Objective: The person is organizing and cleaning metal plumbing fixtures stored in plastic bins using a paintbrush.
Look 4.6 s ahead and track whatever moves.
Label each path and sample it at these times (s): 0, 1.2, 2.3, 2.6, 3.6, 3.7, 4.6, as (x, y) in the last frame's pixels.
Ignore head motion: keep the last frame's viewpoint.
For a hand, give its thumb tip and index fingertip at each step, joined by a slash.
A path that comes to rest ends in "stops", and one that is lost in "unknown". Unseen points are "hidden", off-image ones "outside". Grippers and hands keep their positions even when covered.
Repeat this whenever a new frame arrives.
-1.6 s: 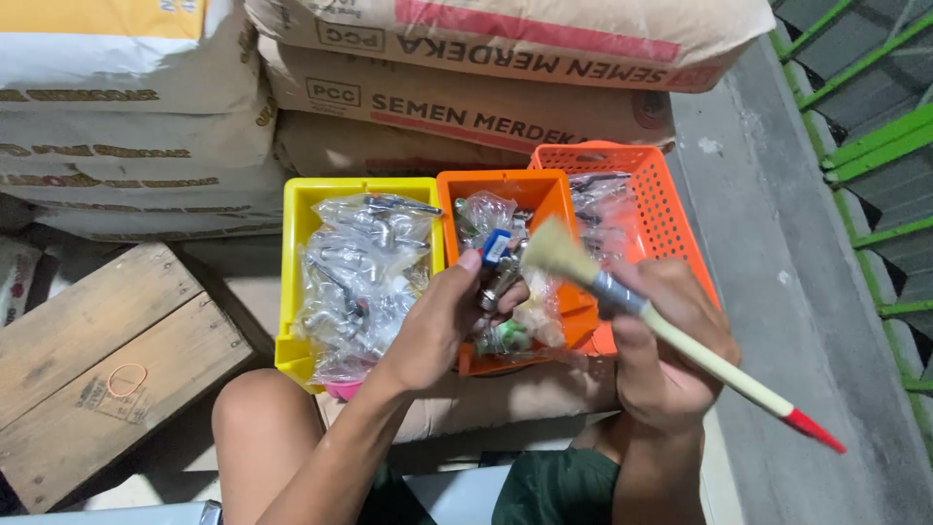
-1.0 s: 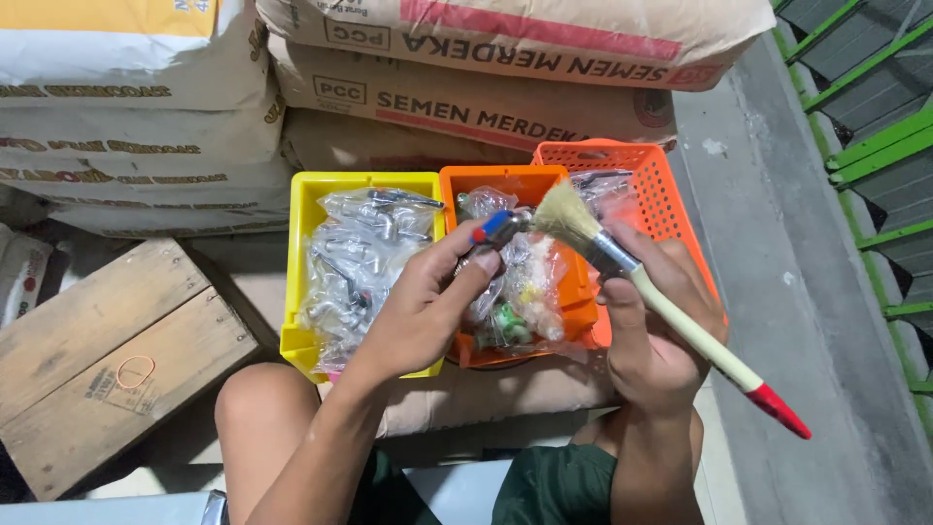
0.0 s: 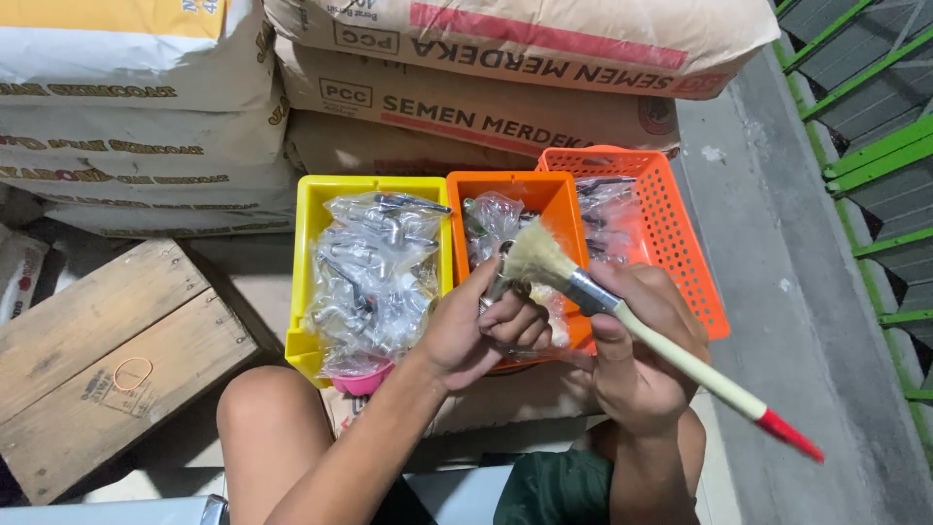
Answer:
paintbrush with red-tipped cream handle: (650, 338) (697, 334) (704, 305) (714, 302) (720, 346) (726, 336) (708, 332)
metal faucet with blue handle: (500, 280) (505, 249) (515, 265) (507, 261) (514, 267) (514, 256) (520, 261)
left hand: (495, 249)/(476, 319) (512, 270)/(512, 236) (509, 289)/(523, 239) (508, 280)/(493, 244) (496, 259)/(493, 274) (502, 264)/(499, 261) (530, 282)/(546, 254)
right hand: (588, 317)/(595, 269) (621, 313)/(608, 272) (645, 288)/(637, 250) (665, 286)/(651, 244) (664, 347)/(638, 299) (684, 321)/(682, 271) (636, 323)/(645, 271)

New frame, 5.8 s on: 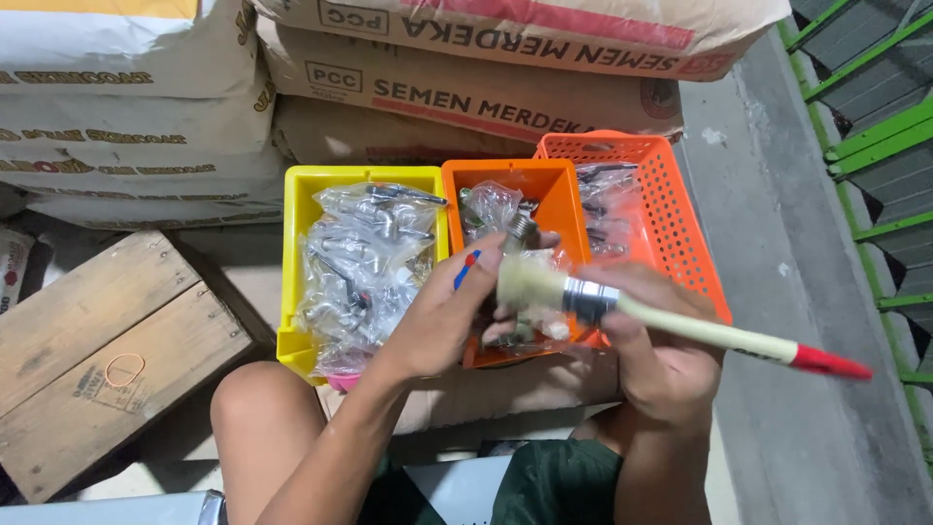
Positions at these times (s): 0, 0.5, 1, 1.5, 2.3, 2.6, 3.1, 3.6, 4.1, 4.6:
paintbrush with red-tipped cream handle: (674, 322) (674, 327) (697, 327) (687, 325) (672, 309) (665, 319) (675, 320) (681, 336) (636, 326) (667, 319)
metal faucet with blue handle: (503, 255) (503, 264) (503, 271) (503, 268) (486, 232) (490, 243) (513, 277) (490, 254) (472, 257) (501, 267)
left hand: (492, 246)/(550, 243) (477, 246)/(528, 254) (516, 284)/(525, 226) (522, 285)/(527, 231) (499, 250)/(490, 222) (502, 262)/(501, 219) (524, 293)/(531, 251) (482, 245)/(488, 226) (458, 224)/(481, 205) (489, 277)/(497, 221)
right hand: (603, 318)/(595, 279) (600, 306)/(601, 262) (622, 310)/(617, 265) (617, 310)/(621, 264) (605, 289)/(609, 247) (597, 299)/(600, 256) (623, 303)/(636, 254) (632, 343)/(610, 294) (576, 316)/(566, 269) (598, 304)/(593, 254)

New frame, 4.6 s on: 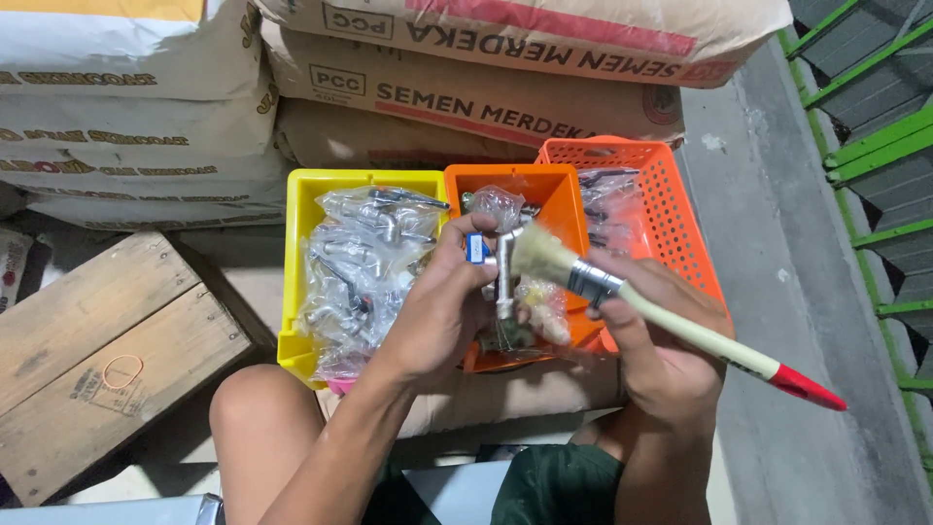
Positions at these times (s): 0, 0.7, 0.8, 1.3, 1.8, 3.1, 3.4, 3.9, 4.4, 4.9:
paintbrush with red-tipped cream handle: (668, 319) (656, 348) (658, 320) (684, 302) (634, 328) (682, 306) (702, 326) (699, 345) (700, 339) (678, 311)
metal faucet with blue handle: (501, 267) (526, 254) (501, 261) (506, 244) (490, 237) (513, 257) (513, 265) (519, 264) (518, 264) (484, 254)
left hand: (490, 277)/(497, 221) (501, 258)/(536, 235) (493, 255)/(534, 230) (508, 258)/(528, 253) (444, 216)/(508, 230) (507, 263)/(528, 250) (521, 273)/(544, 260) (518, 276)/(533, 257) (518, 274)/(528, 254) (509, 310)/(521, 231)
right hand: (599, 305)/(594, 255) (592, 352)/(580, 304) (595, 307)/(589, 260) (625, 282)/(628, 237) (573, 323)/(558, 273) (642, 286)/(631, 239) (649, 312)/(630, 266) (636, 345)/(617, 309) (641, 343)/(619, 302) (614, 285)/(617, 240)

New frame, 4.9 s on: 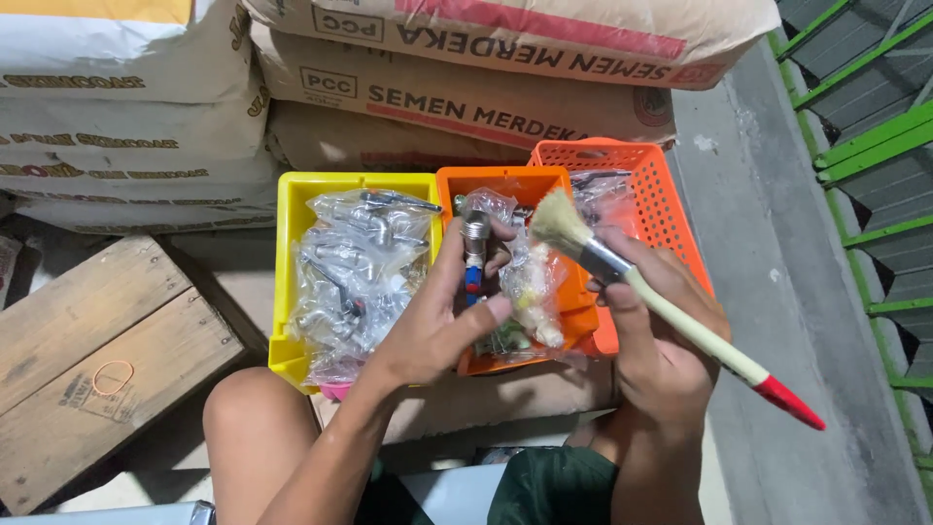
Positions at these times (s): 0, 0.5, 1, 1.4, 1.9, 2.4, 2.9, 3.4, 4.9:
paintbrush with red-tipped cream handle: (671, 311) (648, 349) (648, 368) (645, 335) (650, 323) (626, 324) (605, 316) (619, 349) (602, 305)
metal faucet with blue handle: (475, 255) (501, 257) (506, 275) (496, 276) (484, 243) (493, 259) (486, 257) (501, 267) (467, 223)
left hand: (501, 311)/(513, 231) (472, 239)/(544, 224) (480, 246)/(547, 236) (472, 239)/(543, 229) (487, 241)/(485, 228) (486, 247)/(521, 212) (475, 260)/(487, 227) (502, 275)/(486, 264) (454, 234)/(471, 205)
right hand: (607, 285)/(609, 240) (573, 345)/(561, 294) (569, 374)/(542, 339) (587, 331)/(574, 289) (590, 313)/(579, 268) (573, 315)/(558, 271) (559, 314)/(537, 268) (568, 344)/(555, 300) (554, 304)/(523, 257)

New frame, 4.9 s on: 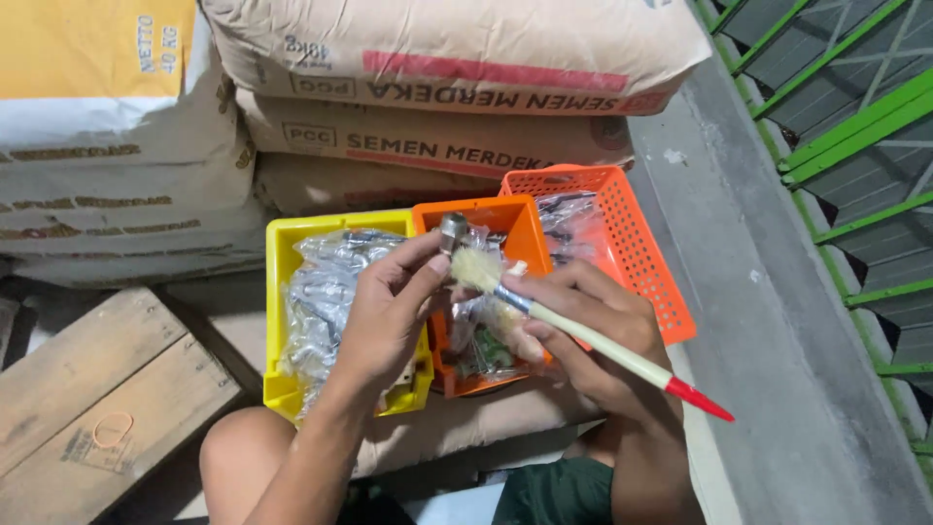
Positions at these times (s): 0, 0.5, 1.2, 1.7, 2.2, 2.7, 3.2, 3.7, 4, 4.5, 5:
paintbrush with red-tipped cream handle: (583, 332) (602, 335) (635, 354) (615, 382) (625, 417) (635, 407) (587, 398) (617, 389) (625, 414) (604, 451) (582, 375)
metal faucet with blue handle: (455, 254) (486, 256) (500, 274) (489, 304) (481, 328) (477, 323) (457, 325) (459, 339) (457, 345) (469, 343) (436, 373)
left hand: (443, 265)/(459, 236) (462, 294)/(481, 240) (488, 295)/(498, 255) (486, 330)/(486, 281) (476, 363)/(467, 307) (475, 352)/(467, 296) (454, 347)/(450, 299) (446, 360)/(443, 319) (451, 366)/(445, 323) (472, 378)/(465, 322) (444, 360)/(469, 371)
right hand: (538, 331)/(508, 289) (543, 334)/(528, 294) (574, 344)/(561, 300) (570, 364)/(556, 322) (575, 397)/(568, 348) (591, 385)/(581, 329) (541, 381)/(528, 337) (580, 373)/(568, 325) (588, 399)/(567, 343) (557, 432)/(528, 379) (566, 363)/(533, 333)

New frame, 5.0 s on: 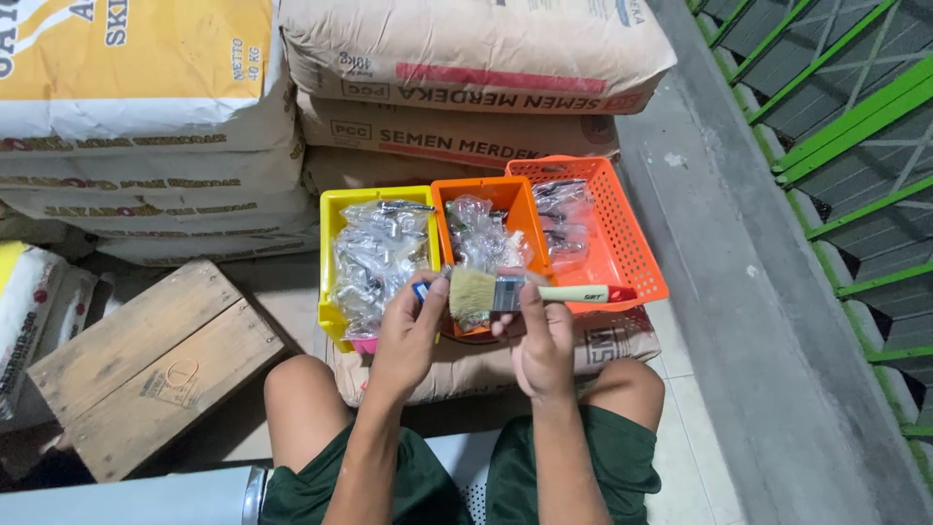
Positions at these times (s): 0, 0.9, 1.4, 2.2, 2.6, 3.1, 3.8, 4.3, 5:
paintbrush with red-tipped cream handle: (542, 293) (573, 300) (559, 307) (580, 311) (579, 318) (580, 312) (573, 292) (547, 279) (560, 301)
metal faucet with blue handle: (437, 290) (465, 281) (462, 280) (470, 283) (459, 288) (458, 281) (453, 268) (476, 304) (462, 306)
left hand: (442, 280)/(461, 291) (458, 305)/(478, 287) (445, 292)/(466, 283) (453, 296)/(472, 283) (438, 283)/(464, 285) (459, 293)/(465, 275) (457, 279)/(470, 263) (462, 297)/(489, 272) (442, 285)/(467, 275)
right hand: (529, 282)/(508, 268) (539, 284)/(530, 254) (535, 297)/(515, 275) (543, 299)/(533, 271) (540, 306)/(528, 277) (543, 302)/(531, 274) (540, 279)/(530, 254) (528, 265)/(522, 285) (534, 290)/(517, 265)

